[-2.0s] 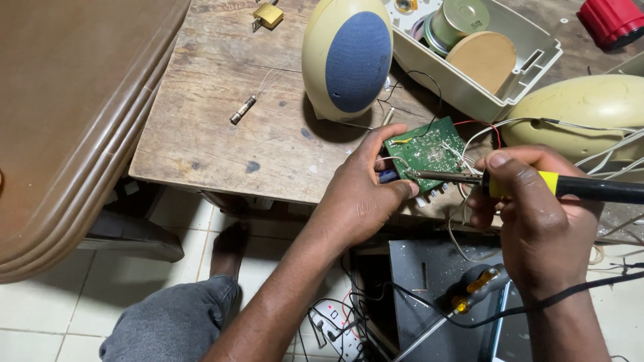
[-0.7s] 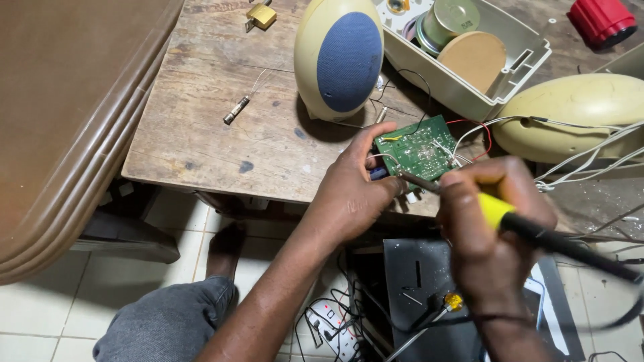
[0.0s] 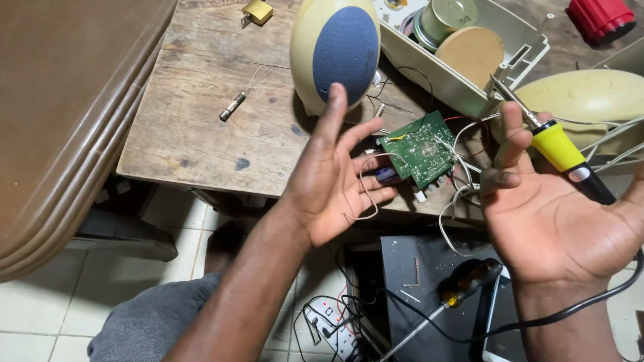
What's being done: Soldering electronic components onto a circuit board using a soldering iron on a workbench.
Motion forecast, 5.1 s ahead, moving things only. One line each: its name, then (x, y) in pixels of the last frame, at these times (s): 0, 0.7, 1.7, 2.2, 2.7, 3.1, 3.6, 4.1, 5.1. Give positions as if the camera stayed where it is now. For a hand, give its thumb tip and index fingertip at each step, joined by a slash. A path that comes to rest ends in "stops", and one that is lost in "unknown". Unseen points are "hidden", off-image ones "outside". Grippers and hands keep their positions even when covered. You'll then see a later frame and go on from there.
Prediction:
yellow and black soldering iron: (556, 148) (541, 157) (527, 191) (524, 183) (521, 168) (516, 169) (504, 173) (507, 171) (518, 173)
left hand: (331, 94)/(386, 120) (398, 161)/(395, 132) (393, 152)/(395, 131) (392, 163)/(395, 131) (390, 160)/(395, 132) (390, 159)/(393, 128) (390, 151)/(392, 123) (387, 147)/(394, 128) (386, 156)/(395, 132)
right hand: outside/(538, 113) (531, 149)/(505, 132) (478, 158)/(459, 174) (471, 148)/(479, 161) (468, 141)/(482, 153) (462, 146)/(477, 155) (452, 146)/(472, 157) (456, 144)/(474, 157) (466, 142)/(479, 153)

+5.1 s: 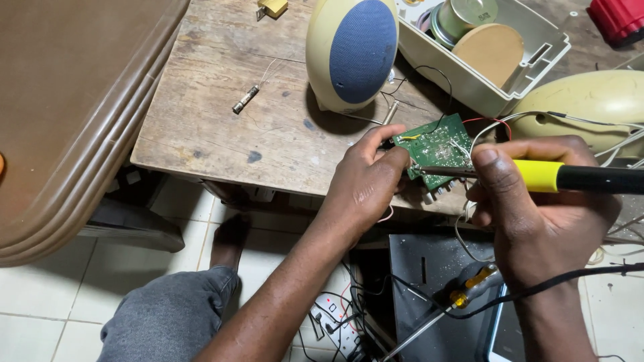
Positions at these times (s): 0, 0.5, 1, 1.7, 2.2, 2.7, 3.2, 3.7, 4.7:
yellow and black soldering iron: (537, 176) (527, 180) (523, 182) (542, 173) (532, 175) (522, 178) (533, 180) (538, 182) (525, 179)
right hand: (485, 142)/(497, 154) (476, 150)/(494, 155) (473, 151)/(489, 161) (490, 143)/(497, 153) (477, 151)/(492, 158) (471, 148)/(488, 160) (479, 149)/(492, 162) (484, 149)/(500, 164) (471, 150)/(491, 159)

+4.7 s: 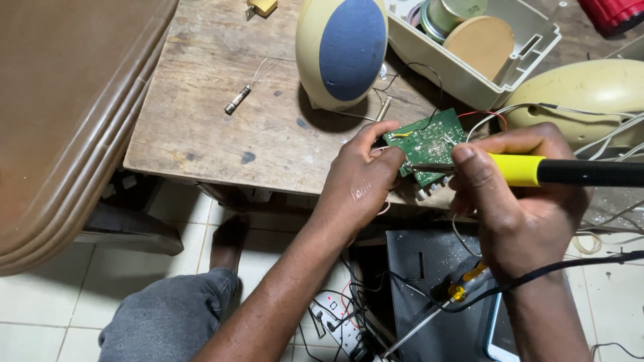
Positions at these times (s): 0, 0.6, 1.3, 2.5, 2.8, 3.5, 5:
yellow and black soldering iron: (517, 170) (529, 172) (528, 170) (523, 177) (514, 179) (501, 173) (522, 179)
right hand: (463, 142)/(483, 151) (472, 140)/(486, 153) (474, 142)/(488, 158) (468, 144)/(481, 157) (461, 148)/(478, 159) (450, 144)/(469, 157) (468, 141)/(485, 156)

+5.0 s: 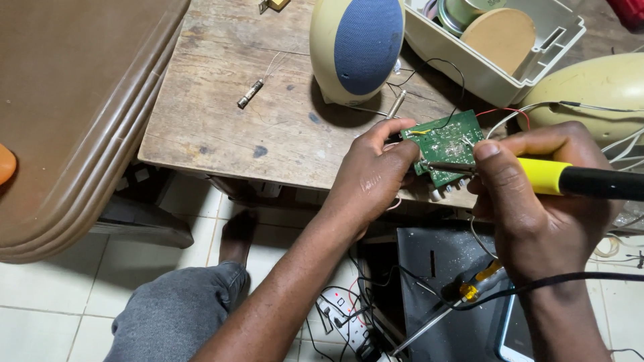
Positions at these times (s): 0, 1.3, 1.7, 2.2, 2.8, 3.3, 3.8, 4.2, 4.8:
yellow and black soldering iron: (542, 176) (556, 165) (552, 166) (551, 167) (547, 164) (562, 165) (557, 163) (559, 161) (560, 156)
right hand: (486, 137)/(503, 152) (497, 134)/(506, 154) (491, 134)/(508, 155) (490, 133)/(509, 158) (488, 134)/(505, 155) (499, 132)/(512, 152) stops

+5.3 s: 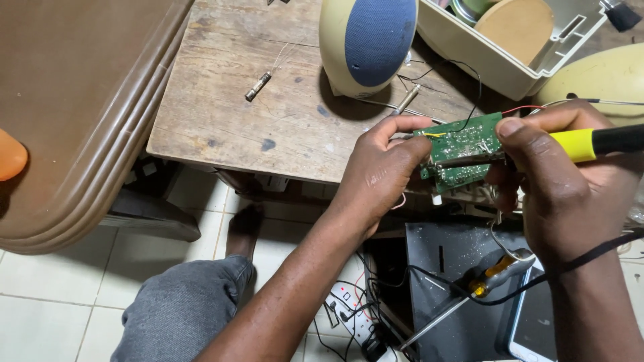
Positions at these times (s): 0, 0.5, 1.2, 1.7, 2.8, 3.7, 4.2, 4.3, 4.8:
yellow and black soldering iron: (573, 146) (570, 143) (561, 145) (554, 135) (560, 145) (561, 146) (555, 144) (557, 145) (563, 156)
left hand: (422, 148)/(436, 126) (422, 149)/(436, 124) (420, 143)/(434, 117) (420, 145)/(436, 114) (422, 145)/(436, 115) (423, 145)/(436, 114) (422, 147)/(434, 112) (424, 147)/(438, 117) (427, 148)/(441, 118)
right hand: (509, 124)/(521, 140) (505, 119)/(520, 141) (498, 116)/(516, 135) (473, 127)/(478, 135) (465, 143)/(475, 146) (457, 150)/(469, 152) (451, 153)/(463, 179) (456, 151)/(462, 151) (467, 149)/(479, 157)

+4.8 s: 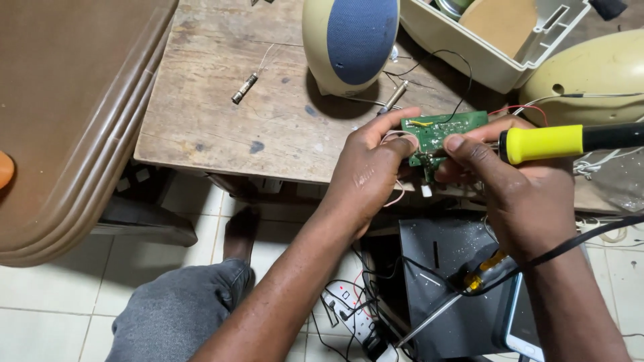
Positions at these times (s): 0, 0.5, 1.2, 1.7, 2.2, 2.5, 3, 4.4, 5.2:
yellow and black soldering iron: (543, 143) (553, 149) (541, 151) (539, 149) (540, 138) (533, 135) (546, 140) (541, 145) (547, 131)
left hand: (411, 140)/(425, 110) (410, 143)/(425, 112) (407, 141)/(422, 110) (407, 140)/(422, 110) (413, 144)/(425, 110) (410, 147)/(426, 111) (408, 142)/(424, 110) (409, 137)/(424, 107) (407, 153)/(425, 109)
right hand: (450, 140)/(463, 147) (459, 149)/(467, 150) (446, 146)/(458, 149) (443, 146)/(456, 148) (440, 148)/(442, 151) (436, 145)/(435, 155) (445, 140)/(461, 148) (441, 143)/(453, 148) (450, 136)/(461, 142)

